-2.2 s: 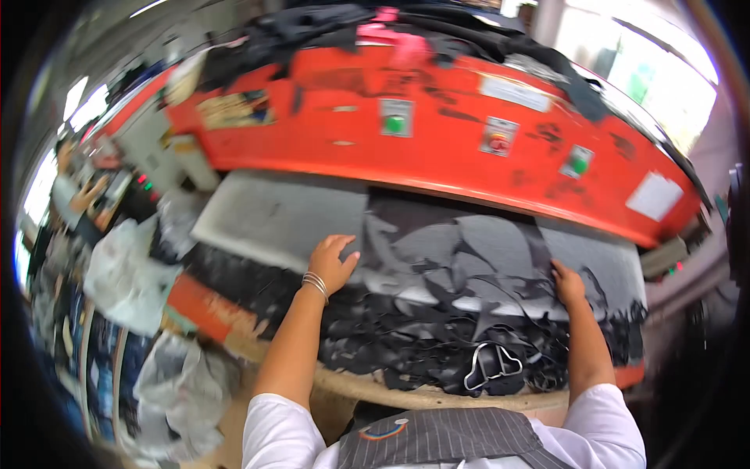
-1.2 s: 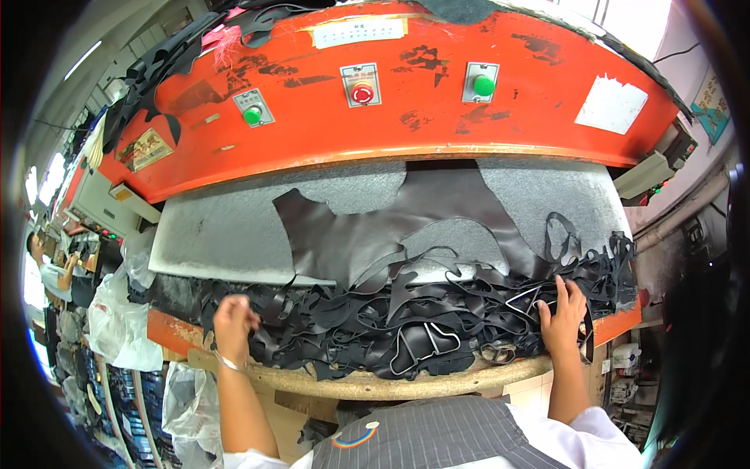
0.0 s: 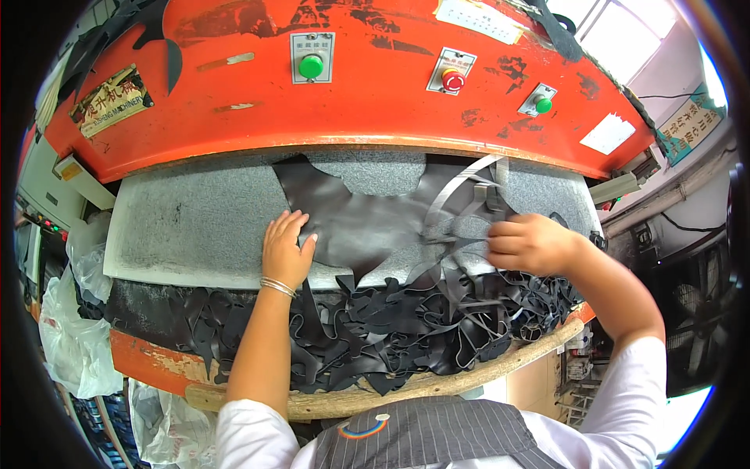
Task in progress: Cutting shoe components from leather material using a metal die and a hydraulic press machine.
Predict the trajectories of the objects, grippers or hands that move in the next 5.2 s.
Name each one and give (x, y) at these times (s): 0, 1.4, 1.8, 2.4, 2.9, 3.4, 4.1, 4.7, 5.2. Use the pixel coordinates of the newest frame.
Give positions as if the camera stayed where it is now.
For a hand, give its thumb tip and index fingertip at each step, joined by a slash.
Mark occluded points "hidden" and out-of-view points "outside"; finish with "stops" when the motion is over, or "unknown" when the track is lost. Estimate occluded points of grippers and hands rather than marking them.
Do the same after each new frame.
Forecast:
black leather sheet: (375, 223) (413, 210) (413, 210) (413, 210) (413, 210) (413, 210) (413, 210) (416, 218) (406, 222)
large curved metal die: (469, 202) (346, 223) (345, 223) (384, 280) (384, 280) (384, 280) (358, 217) (489, 171) (472, 191)
sliding press table with gray cutting board and wooden handle: (346, 270) (346, 270) (346, 270) (346, 270) (360, 279) (365, 280) (404, 265) stops
left hand: (310, 239)/(304, 215) (298, 240)/(295, 211) (292, 240)/(291, 210) (333, 236)/(327, 238) (374, 418)/(365, 409) (372, 404)/(358, 402) (335, 264)/(317, 235) (320, 271)/(311, 263) (405, 210)/(384, 193)
right hand: (508, 266)/(496, 256) (390, 254)/(394, 222) (391, 257)/(394, 225) (603, 171)/(614, 173) (418, 421)/(420, 395) (415, 412)/(410, 392) (308, 215)/(306, 211) (516, 172)/(517, 171) (489, 197)/(489, 196)

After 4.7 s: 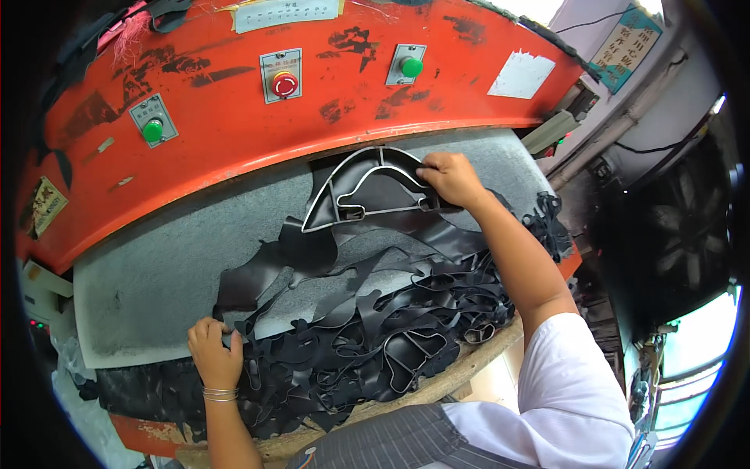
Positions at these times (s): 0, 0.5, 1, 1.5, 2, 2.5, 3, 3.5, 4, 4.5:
black leather sheet: (340, 240) (331, 247) (322, 246) (326, 265) (326, 265) (308, 268) (354, 253) stops
large curved metal die: (373, 188) (366, 212) (369, 211) (373, 221) (396, 230) (396, 230) (396, 230) (381, 218) (375, 216) (380, 222)
left hand: (236, 336)/(224, 332) (304, 250)/(278, 238) (231, 254)/(242, 250) (302, 313)/(281, 285) (230, 305)/(197, 283) (174, 320)/(151, 312) (290, 280)/(279, 263) (309, 268)/(298, 263) (304, 270)/(296, 267) (307, 276)/(299, 272)
right hand: (417, 172)/(421, 168) (401, 204)/(403, 201) (399, 203)/(399, 200) (388, 206)/(392, 189) (299, 267)/(288, 232) (464, 265)/(472, 238) (478, 254)/(482, 231) (415, 230)/(424, 221) (406, 237)/(422, 203) (409, 242)/(423, 206)

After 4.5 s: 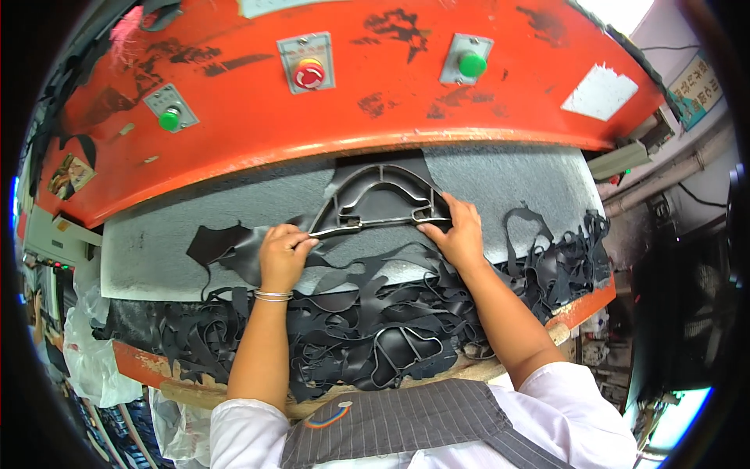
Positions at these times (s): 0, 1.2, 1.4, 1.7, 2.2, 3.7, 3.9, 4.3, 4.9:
black leather sheet: (363, 232) (363, 232) (363, 232) (363, 232) (363, 232) (313, 199) (312, 209) (310, 209) (294, 209)
large curved metal die: (380, 200) hidden hidden (392, 231) (369, 201) (510, 204) (495, 211) (370, 205) (306, 203)
sliding press table with gray cutting board and wooden handle: (357, 276) (370, 349) (368, 343) (366, 303) (353, 264) stops
left hand: (313, 241)/(306, 237) (340, 412)/(333, 408) (344, 407)/(337, 403) (328, 379)/(322, 375) (304, 237)/(289, 236) (303, 247)/(284, 219) (308, 266)/(291, 236) (306, 267)/(287, 237) (304, 270)/(285, 241)
right hand: (423, 228)/(445, 194) (435, 391)/(435, 382) (440, 393)/(444, 384) (438, 361)/(439, 337) (405, 228)/(409, 216) (461, 219)/(478, 201) (471, 248)/(480, 233) (396, 270)/(396, 256) (365, 274)/(359, 259)

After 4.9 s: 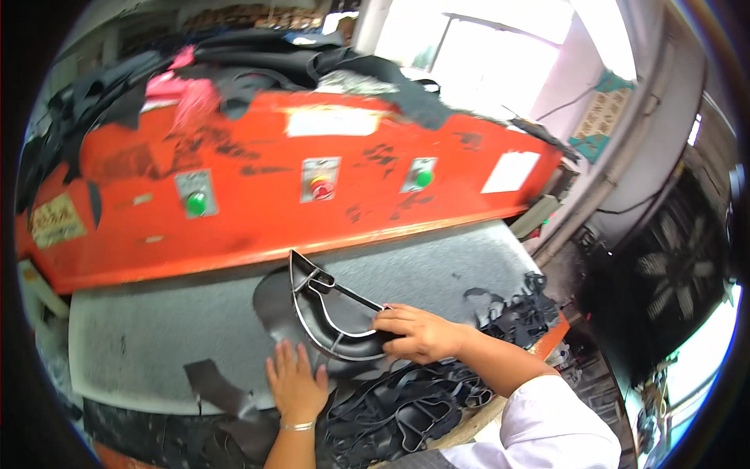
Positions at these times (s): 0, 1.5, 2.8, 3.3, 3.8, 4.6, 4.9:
black leather sheet: (293, 317) (357, 304) (357, 304) (357, 304) (357, 304) (368, 292) (366, 305)
butterfly-shaped metal die: (428, 422) (428, 422) (428, 422) (415, 416) (416, 420) (405, 422) (432, 375)
right hand: (395, 359)/(390, 348) (395, 314)/(399, 299) (463, 324)/(465, 317) (435, 426)/(430, 410) (436, 429)/(436, 421) (436, 432)/(395, 423) (449, 390)/(414, 345)

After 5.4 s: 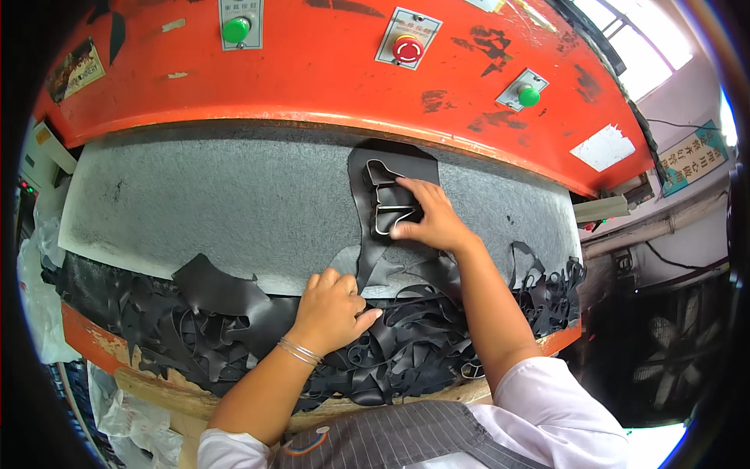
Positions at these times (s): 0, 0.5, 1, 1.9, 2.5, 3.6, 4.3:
black leather sheet: (375, 211) (396, 219) (396, 219) (396, 219) (396, 219) (397, 190) (402, 184)
butterfly-shaped metal die: (390, 198) (390, 211) (378, 225) (378, 225) (374, 193) (418, 193) (418, 194)
sliding press table with gray cutting board and wooden handle: (316, 276) (316, 276) (316, 276) (329, 303) (363, 273) stops
left hand: (377, 316)/(354, 313) (379, 311)/(367, 284) (338, 256)/(318, 226) (353, 432)/(349, 423) (385, 293)/(382, 261) (380, 292)/(375, 254) (380, 292)/(377, 253)
right hand: (392, 228)/(406, 185) (396, 242)/(411, 216) (471, 194)/(498, 170) (371, 438)/(379, 413) (362, 214)/(401, 178) (427, 237)/(434, 189) (435, 236)/(435, 190)

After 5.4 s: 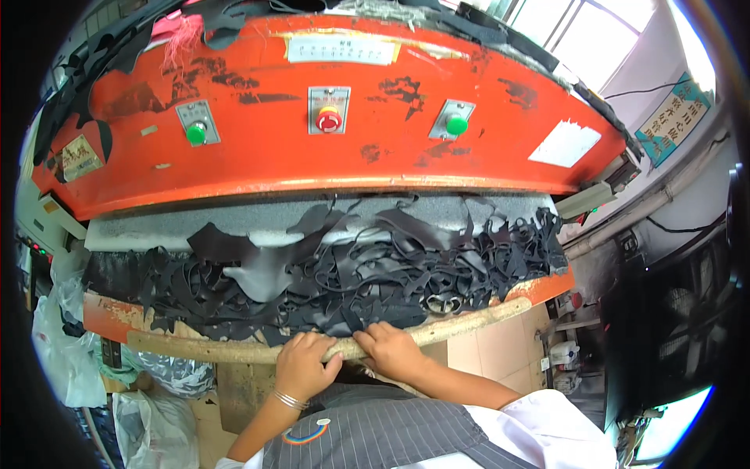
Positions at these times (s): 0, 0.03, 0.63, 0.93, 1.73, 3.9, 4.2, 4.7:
black leather sheet: (322, 220) (322, 220) (340, 169) (353, 180) (347, 196) (347, 196) (347, 196) (356, 190)
butterfly-shaped metal die: hidden hidden (369, 177) (398, 176) (349, 172) hidden hidden hidden
sliding press table with gray cutting board and wooden handle: (328, 267) (327, 268) (324, 241) stops
left hand: (340, 360)/(334, 346) (340, 359)/(333, 345) (367, 233)/(361, 224) (358, 233)/(349, 229) (331, 203)/(324, 188) outside (125, 363)/(124, 351) (330, 210)/(325, 201)
right hand: (367, 364)/(357, 339) (367, 361)/(358, 338) (369, 204)/(386, 194) (408, 197)/(420, 205) (368, 189)/(376, 182) (335, 72)/(335, 53) (453, 255)/(450, 241) (441, 304)/(445, 284)

